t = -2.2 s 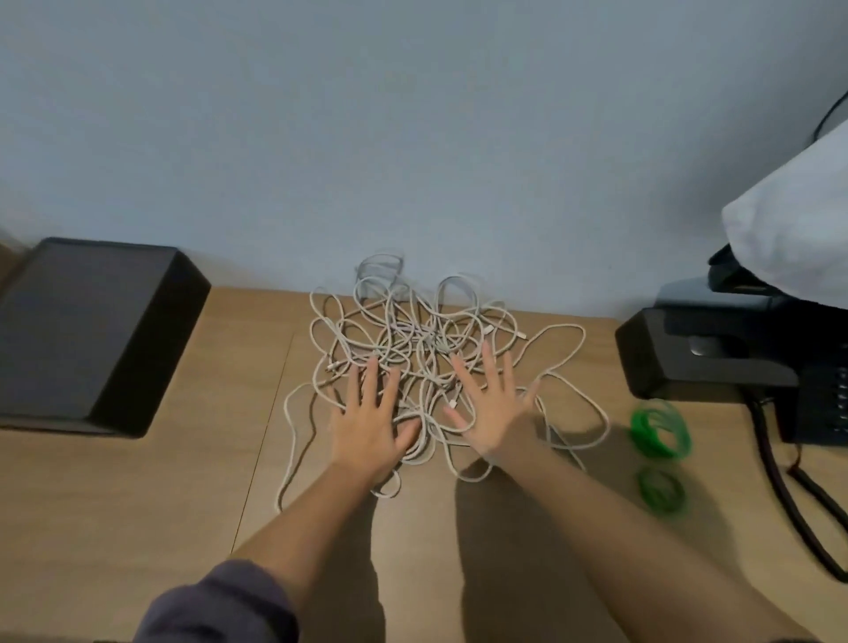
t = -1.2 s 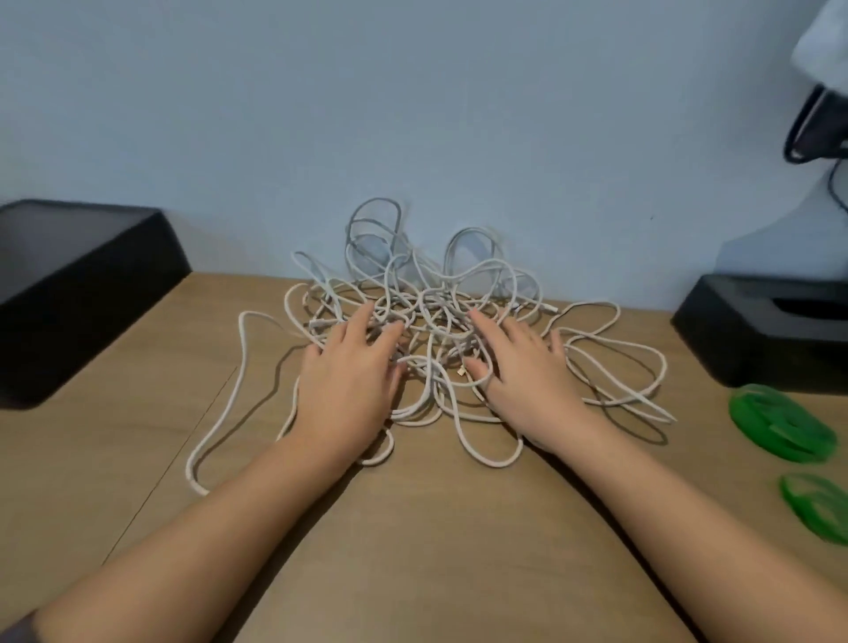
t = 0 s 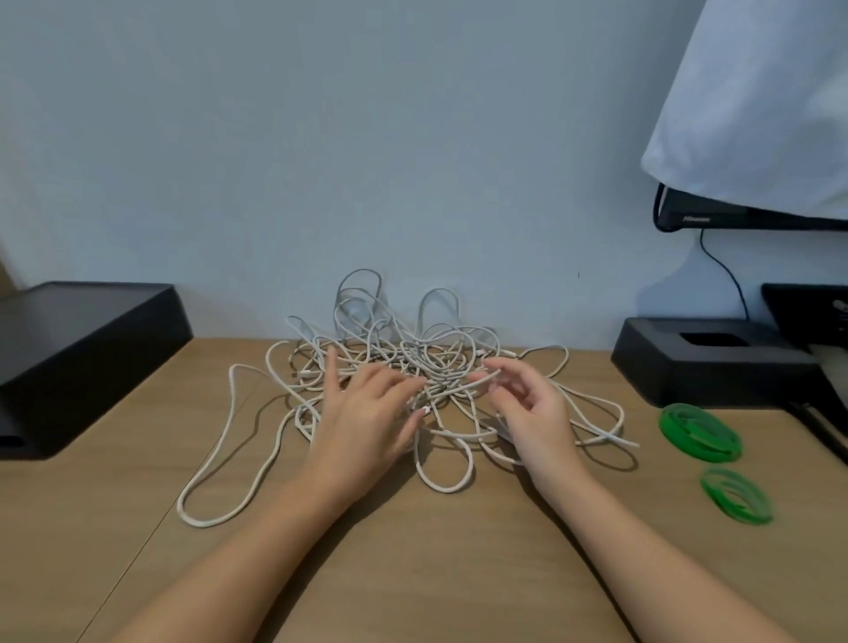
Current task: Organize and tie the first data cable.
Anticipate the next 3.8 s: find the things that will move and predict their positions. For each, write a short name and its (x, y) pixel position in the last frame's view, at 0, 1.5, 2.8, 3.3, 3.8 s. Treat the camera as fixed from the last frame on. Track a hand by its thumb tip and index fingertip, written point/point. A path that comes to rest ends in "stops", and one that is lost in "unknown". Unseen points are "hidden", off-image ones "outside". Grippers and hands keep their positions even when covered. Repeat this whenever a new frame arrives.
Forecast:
white data cable: (457, 388) (509, 410) (502, 432) (460, 442) (491, 427)
tangled pile of white cables: (398, 371) (382, 387) (376, 392) stops
left hand: (419, 412)/(416, 390) (416, 408)/(414, 411) (436, 428)/(391, 418) (420, 395)/(377, 407) (413, 411)/(428, 399)
right hand: (491, 386)/(480, 365) (518, 365)/(496, 384) (495, 396)/(501, 408) (429, 443)/(456, 461) (478, 385)/(460, 417)

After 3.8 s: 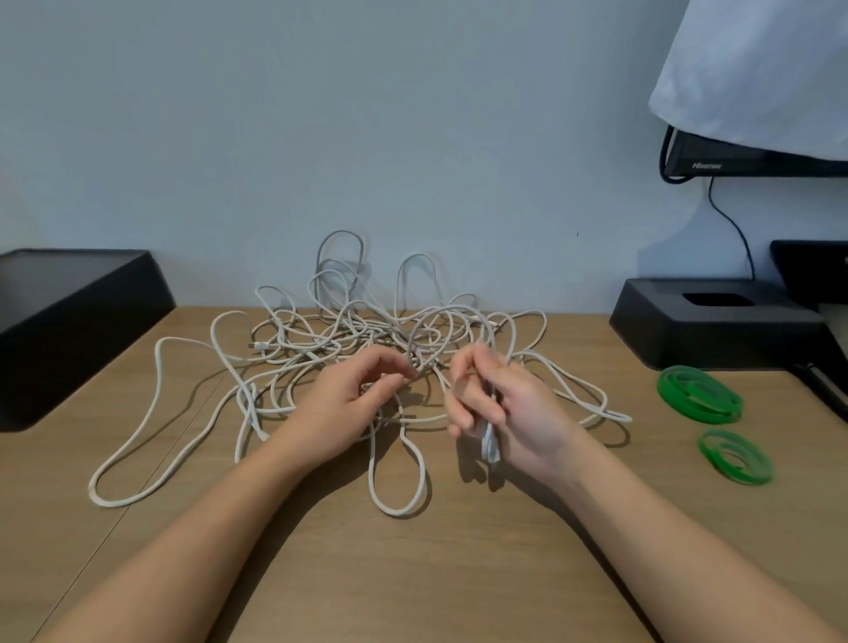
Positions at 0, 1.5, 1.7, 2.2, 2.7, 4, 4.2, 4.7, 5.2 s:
white data cable: (482, 391) (506, 369) (517, 377) (515, 388) (523, 385) (522, 363) (516, 367) (512, 372) (489, 379)
tangled pile of white cables: (351, 355) (342, 362) (333, 362) (330, 368) (330, 368) (359, 369) (358, 372) (353, 384) (318, 370)
left hand: (401, 377)/(417, 364) (443, 400)/(428, 413) (404, 388)/(406, 394) (404, 371)/(413, 366) (399, 397)/(390, 400) (379, 300)/(383, 302) (380, 294)/(382, 305) (365, 279)/(388, 288) (402, 360)/(391, 364)
right hand: (468, 348)/(448, 381) (483, 333)/(474, 357) (502, 328)/(501, 357) (493, 340)/(499, 379) (503, 340)/(474, 376) (499, 331)/(486, 345) (490, 337)/(478, 354) (483, 344)/(476, 365) (469, 352)/(464, 374)

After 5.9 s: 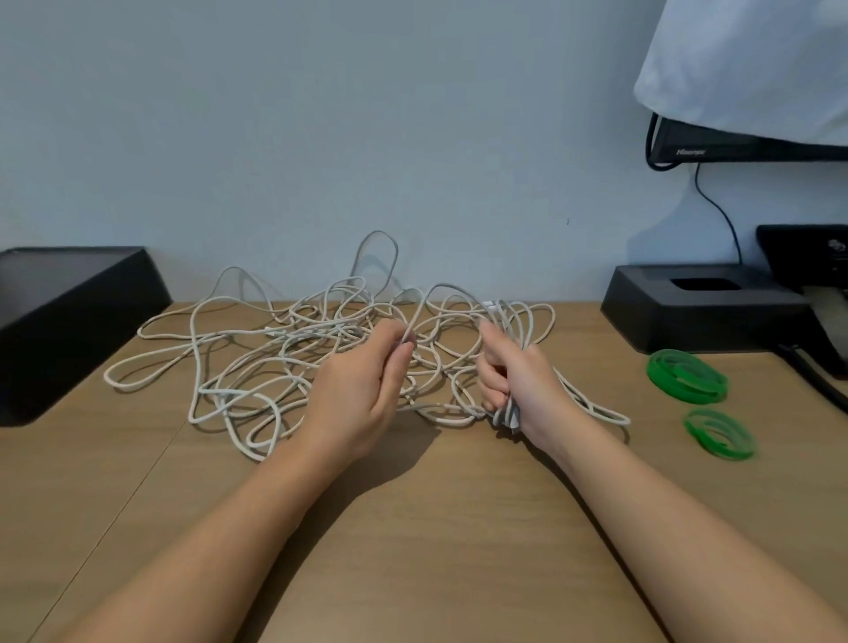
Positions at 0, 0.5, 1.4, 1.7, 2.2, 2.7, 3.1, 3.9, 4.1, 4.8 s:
white data cable: (501, 365) (498, 363) (522, 359) (493, 374) (452, 384) (433, 375) (426, 378) (447, 381) (452, 392) (455, 390)
green velcro strap: (719, 434) (719, 434) (719, 434) (719, 434) (719, 434) (719, 434) (719, 434) (719, 434) (719, 434) (693, 411)
left hand: (406, 342)/(410, 348) (433, 373)/(426, 385) (393, 366)/(390, 359) (403, 355)/(401, 341) (410, 358)/(397, 343) (422, 349)/(427, 332) (411, 378)/(409, 367) (442, 382)/(443, 368) (444, 390)/(439, 385) (436, 398)/(426, 392)
right hand: (479, 320)/(497, 367) (479, 320)/(446, 317) (491, 307)/(507, 344) (460, 331)/(451, 350) (410, 378)/(438, 427) (444, 369)/(446, 368) (420, 385)/(433, 377) (442, 382)/(453, 397) (446, 394)/(452, 405) (584, 374)/(601, 376)

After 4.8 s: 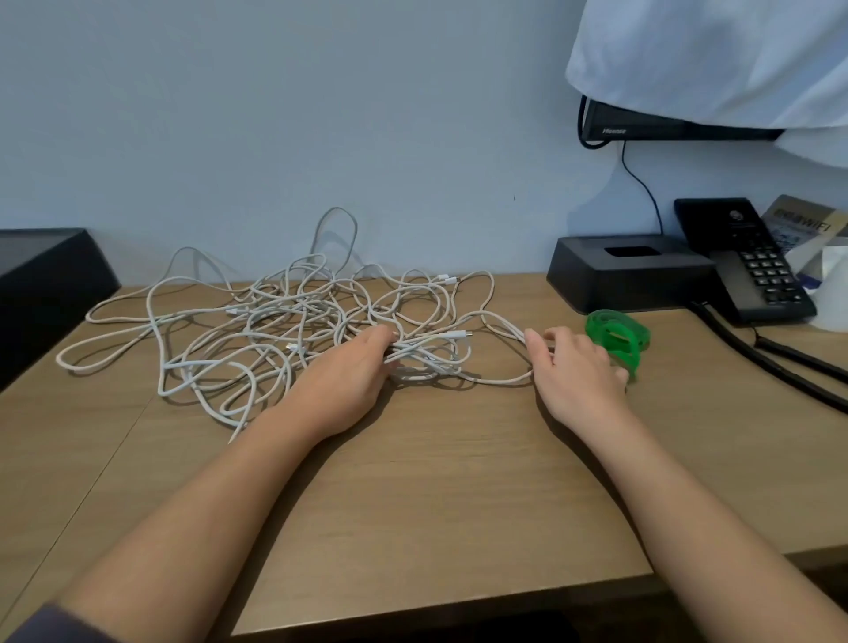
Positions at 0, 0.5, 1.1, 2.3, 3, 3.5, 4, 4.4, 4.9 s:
white data cable: (417, 351) (415, 346) (412, 343) (367, 313) (390, 319) (401, 320) (406, 336) (406, 336) (396, 327)
green velcro strap: (620, 355) (603, 342) (531, 315) (418, 339) (398, 325) (417, 332) (414, 335) (411, 336) (398, 325)
left hand: (401, 359)/(390, 355) (397, 355)/(388, 353) (394, 351)/(387, 350) (381, 323)/(383, 333) (380, 334)/(370, 340) (396, 331)/(387, 332) (410, 348)/(403, 331) (413, 338)/(405, 316) (385, 318)/(386, 327)
right hand: (531, 330)/(547, 334) (537, 334)/(534, 340) (549, 317)/(525, 302) (414, 338)/(403, 322) (404, 333)/(387, 350) (418, 324)/(395, 330) (422, 325)/(426, 325) (420, 324)/(432, 321) (412, 330)/(419, 333)

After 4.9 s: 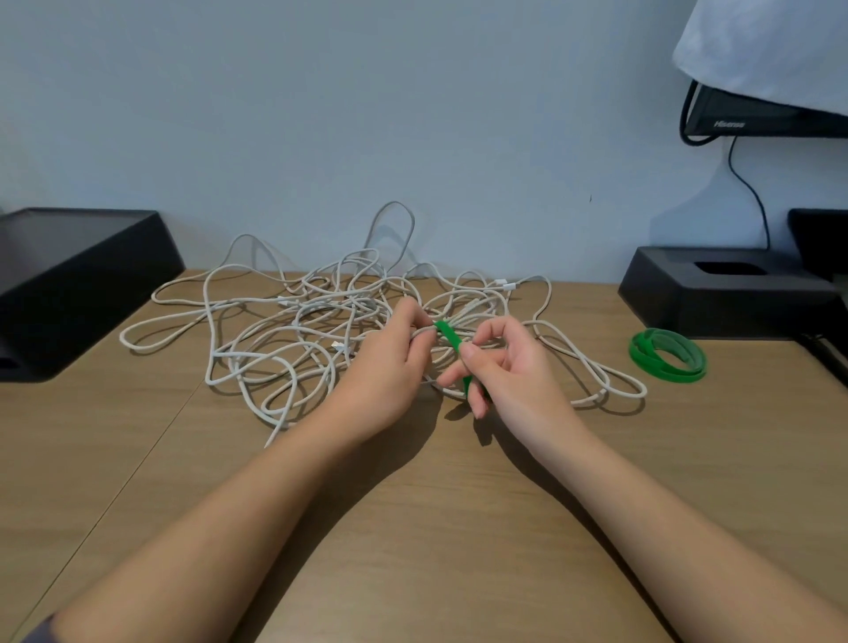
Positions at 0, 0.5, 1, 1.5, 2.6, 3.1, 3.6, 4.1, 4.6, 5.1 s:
white data cable: (448, 337) (460, 310) (481, 314) (485, 356) (466, 339) (466, 338) (475, 341) (468, 340) (476, 338) (463, 339)
green velcro strap: (453, 341) (452, 324) (469, 327) (467, 372) (469, 337) stops
left hand: (436, 326)/(437, 336) (435, 315)/(442, 326) (457, 331)/(460, 329) (467, 377)/(503, 373) (450, 346)/(468, 338) (451, 348)/(474, 342) (463, 343)/(466, 347) (455, 345)/(474, 350) (455, 341)/(466, 343) (457, 353)/(467, 343)
right hand: (465, 342)/(472, 346) (469, 333)/(444, 352) (486, 329)/(465, 324) (484, 372)/(463, 361) (484, 340)/(471, 347) (475, 345)/(466, 349) (473, 353)/(468, 348) (482, 346)/(476, 353) (471, 353)/(462, 342) (480, 344)/(471, 353)

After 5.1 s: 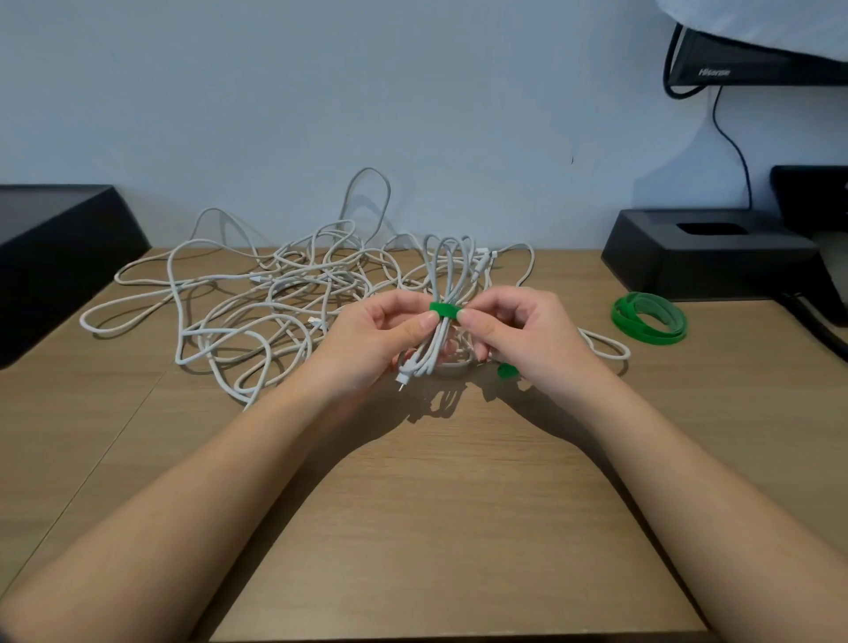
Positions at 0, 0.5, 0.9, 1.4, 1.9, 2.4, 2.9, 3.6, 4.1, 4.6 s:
left hand: (435, 322)/(446, 312) (440, 324)/(452, 313) (432, 315)/(447, 305) (434, 313)/(452, 327) (445, 327)/(447, 315) (433, 317)/(449, 310) (440, 328)/(448, 313) (432, 313)/(450, 315) (437, 323)/(452, 313) (438, 329)/(455, 319)

